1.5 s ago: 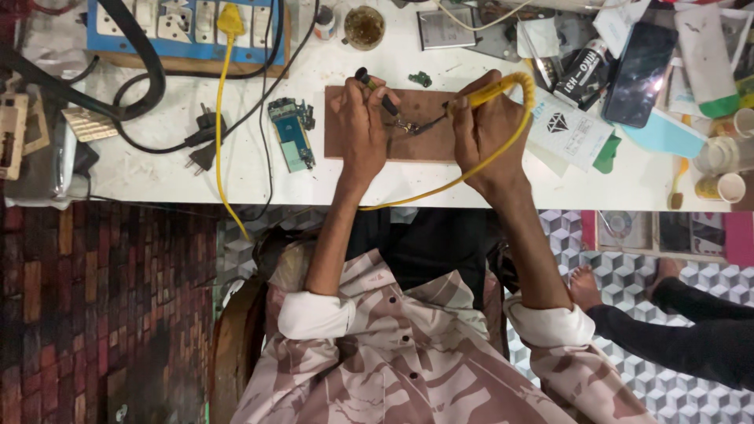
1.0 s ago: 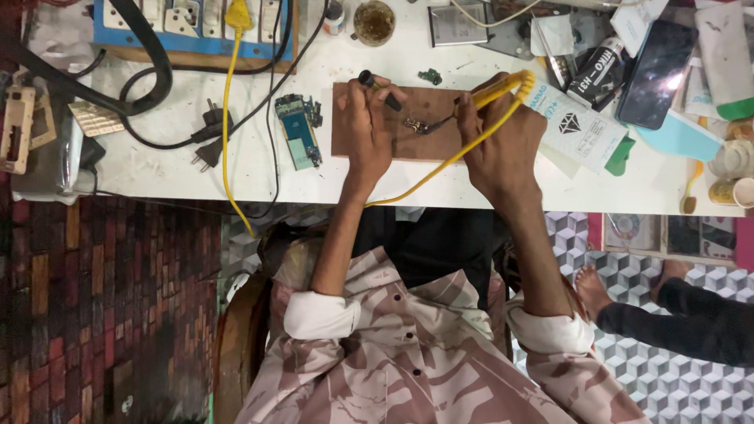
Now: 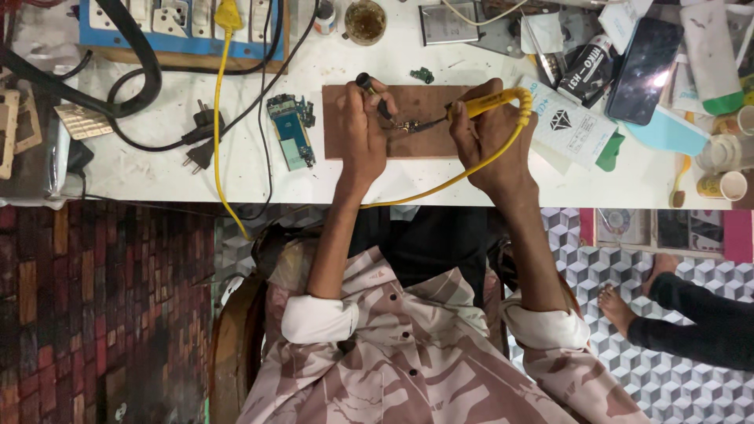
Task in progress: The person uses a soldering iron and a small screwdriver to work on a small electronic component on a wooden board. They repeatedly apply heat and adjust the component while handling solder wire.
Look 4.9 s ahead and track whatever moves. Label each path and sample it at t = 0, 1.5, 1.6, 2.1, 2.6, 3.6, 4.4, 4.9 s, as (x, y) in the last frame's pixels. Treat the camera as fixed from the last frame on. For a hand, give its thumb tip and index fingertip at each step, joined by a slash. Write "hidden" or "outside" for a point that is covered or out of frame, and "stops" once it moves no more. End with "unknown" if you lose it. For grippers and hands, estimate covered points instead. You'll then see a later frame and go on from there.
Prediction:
yellow soldering iron: (476, 106) (499, 111) (498, 111) (507, 126) (502, 129) (485, 63) (437, 38) (433, 48)
right hand: (455, 103)/(466, 102) (519, 99)/(502, 104) (522, 103)/(504, 105) (540, 122)/(517, 124) (539, 122)/(513, 124) (494, 64)/(492, 55) (420, 51)/(421, 27) (417, 54)/(423, 33)

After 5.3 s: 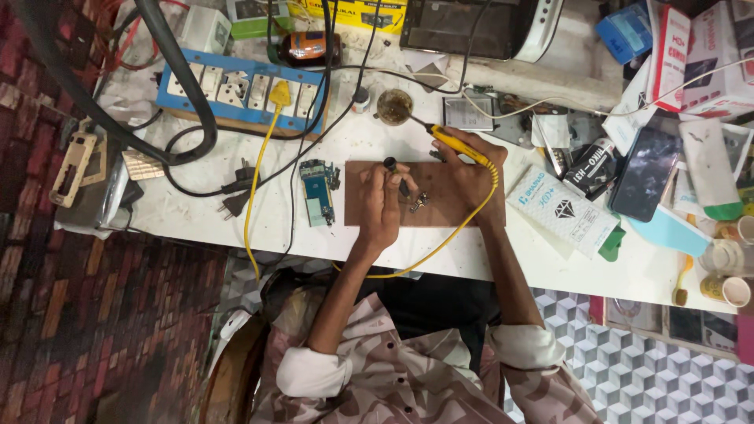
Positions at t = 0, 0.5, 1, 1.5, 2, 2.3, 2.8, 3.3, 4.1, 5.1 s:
yellow soldering iron: (450, 140) (448, 143) (463, 133) (505, 165) (517, 196) (516, 195) (516, 197) stops
small black and green screwdriver: (399, 179) (396, 179) (402, 181) (399, 180) (399, 184) (401, 184) (391, 186) (397, 189) (401, 196) (397, 202)
small electronic component: (418, 203) (418, 203) (418, 203) (418, 203) (418, 203) (418, 203) (418, 203) (418, 203) (418, 203) (420, 220)
left hand: (397, 174)/(406, 172) (392, 173)/(402, 171) (397, 173)/(406, 170) (397, 177)/(404, 171) (393, 182)/(399, 178) (395, 184)/(402, 180) (382, 186)/(392, 176) (391, 188)/(401, 182) (392, 192)/(404, 186) (392, 196)/(403, 189)
right hand: (436, 147)/(443, 129) (436, 148)/(442, 129) (454, 138)/(458, 122) (534, 169)/(516, 170) (539, 182)/(531, 194) (543, 183)/(532, 194) (551, 188)/(536, 191) stops

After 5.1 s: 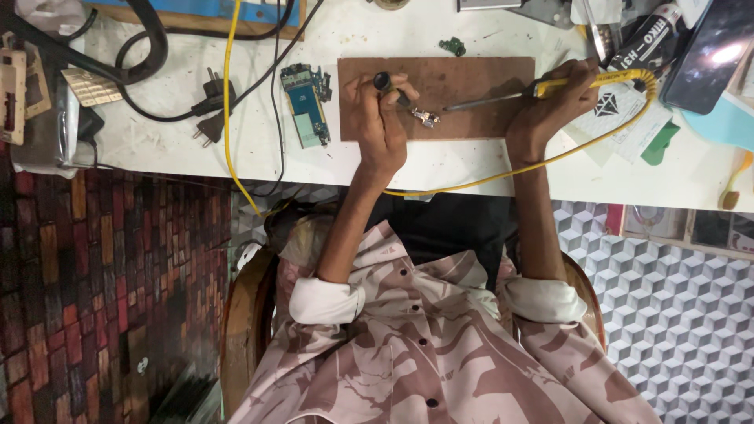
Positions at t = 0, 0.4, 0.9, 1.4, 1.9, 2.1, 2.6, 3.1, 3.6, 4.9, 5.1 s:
yellow soldering iron: (545, 87) (547, 85) (544, 89) (545, 88) (543, 85) (544, 86) (534, 66) (529, 67) (520, 69) (481, 55) (478, 68)
small black and green screwdriver: (396, 94) (386, 83) (407, 98) (369, 87) (376, 87) (380, 87) (382, 78) stops
small electronic component: (425, 117) (425, 111) (426, 115) (411, 105) stops
left hand: (389, 87)/(403, 76) (376, 83)/(384, 72) (397, 93)/(408, 85) (368, 89)/(374, 88) (369, 86)/(380, 82) (375, 87)/(385, 81) (376, 79)/(383, 64) (381, 81)/(388, 69) stops
right hand: (593, 63)/(568, 76) (594, 68)/(574, 71) (588, 66)/(566, 79) (589, 71)/(568, 78) (587, 66)/(564, 75) (588, 63)/(566, 74) (584, 49)/(558, 60) (572, 49)/(551, 58) (561, 46)/(545, 55) (440, 73)/(469, 59) (450, 85)/(474, 65)

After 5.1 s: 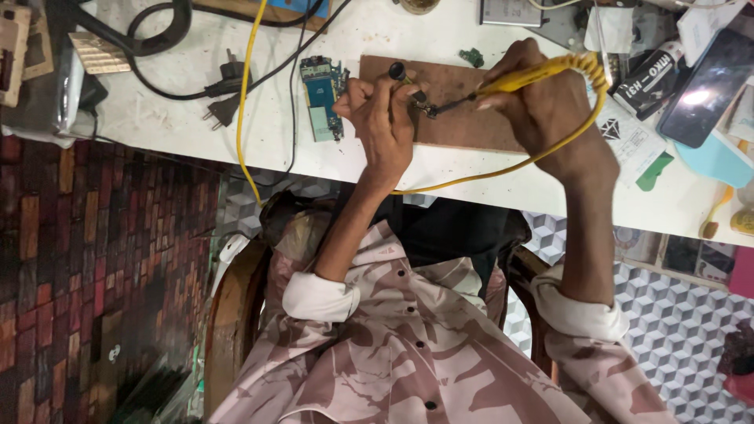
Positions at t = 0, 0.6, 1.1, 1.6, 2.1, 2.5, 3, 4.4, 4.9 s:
yellow soldering iron: (507, 84) (509, 96) (508, 94) (517, 95) (506, 102) (505, 102) (513, 95) (506, 20) (480, 37)
small black and green screwdriver: (410, 86) (407, 84) (408, 83) (409, 84) (411, 81) (410, 86) (407, 84) (384, 77) (385, 87)
left hand: (406, 84)/(410, 78) (402, 83)/(407, 73) (402, 83)/(408, 71) (402, 83)/(408, 75) (402, 85)/(407, 75) (402, 85)/(408, 83) (402, 85)/(410, 86) (379, 81)/(380, 80) (377, 80)/(378, 77)
right hand: (478, 98)/(502, 80) (482, 109)/(503, 92) (484, 99)/(505, 86) (490, 95)/(510, 89) (478, 101)/(503, 97) (479, 103)/(501, 97) (481, 95)/(503, 93) (493, 32)/(491, 7) (479, 37)/(470, 10)

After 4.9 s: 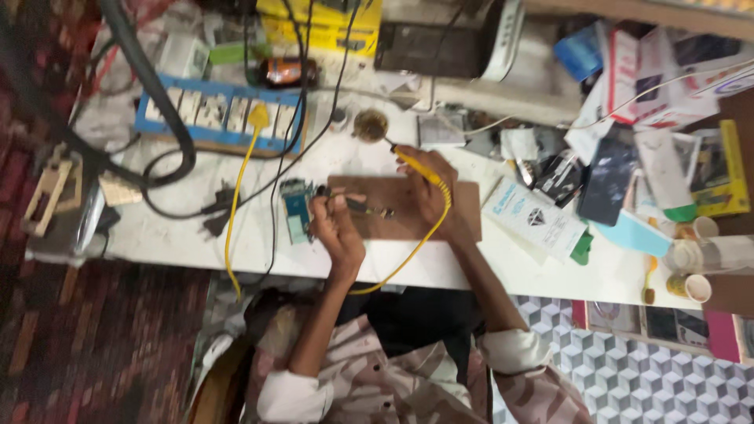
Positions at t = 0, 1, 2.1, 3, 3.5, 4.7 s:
yellow soldering iron: (412, 164) (446, 180) (461, 176) (468, 184) (477, 197) (475, 223)
small black and green screwdriver: (348, 203) (384, 231) (377, 209) (371, 216) (372, 219) (401, 111)
left hand: (340, 198)/(341, 195) (389, 234)/(391, 225) (380, 217)/(392, 202) (376, 219)/(382, 211) (375, 225)/(383, 214) (437, 106)/(430, 94)
right hand: (412, 164)/(402, 148) (440, 184)/(437, 165) (453, 177)/(462, 159) (466, 184)/(467, 170) (490, 193)/(480, 194) (495, 215)/(481, 224)

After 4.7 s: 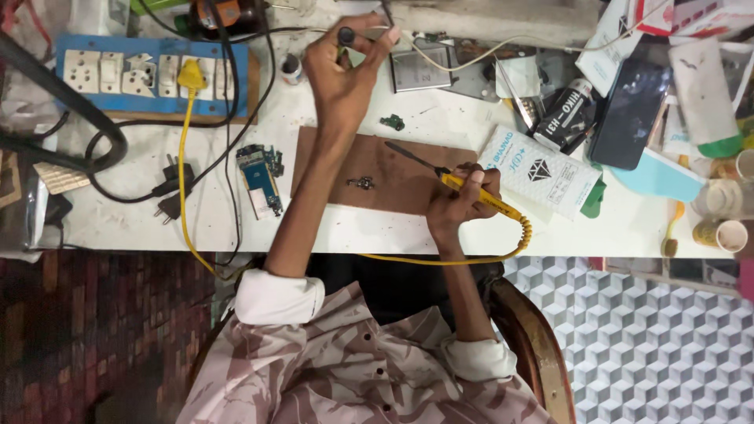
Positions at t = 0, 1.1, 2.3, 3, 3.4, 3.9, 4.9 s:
yellow soldering iron: (457, 184) (458, 185) (454, 178) (459, 183) (458, 186) (463, 177) (473, 186)
small black and green screwdriver: (346, 47) (271, 60) (308, 210) (336, 30) outside (318, 127) (306, 170)
thin black cable: (383, 29) (341, 70) (414, 114) (420, 69) (421, 53) (423, 82) hidden
left hand: (394, 34)/(382, 17) (260, 20)/(266, 13) (320, 215)/(320, 188) (339, 53)/(355, 35) outside (335, 131)/(324, 91) (293, 155)/(291, 136)
right hand: (481, 173)/(466, 183) (481, 175)/(467, 186) (475, 167)/(464, 179) (482, 174)/(468, 182) (484, 171)/(470, 183) (487, 166)/(472, 178) (508, 169)/(491, 173)

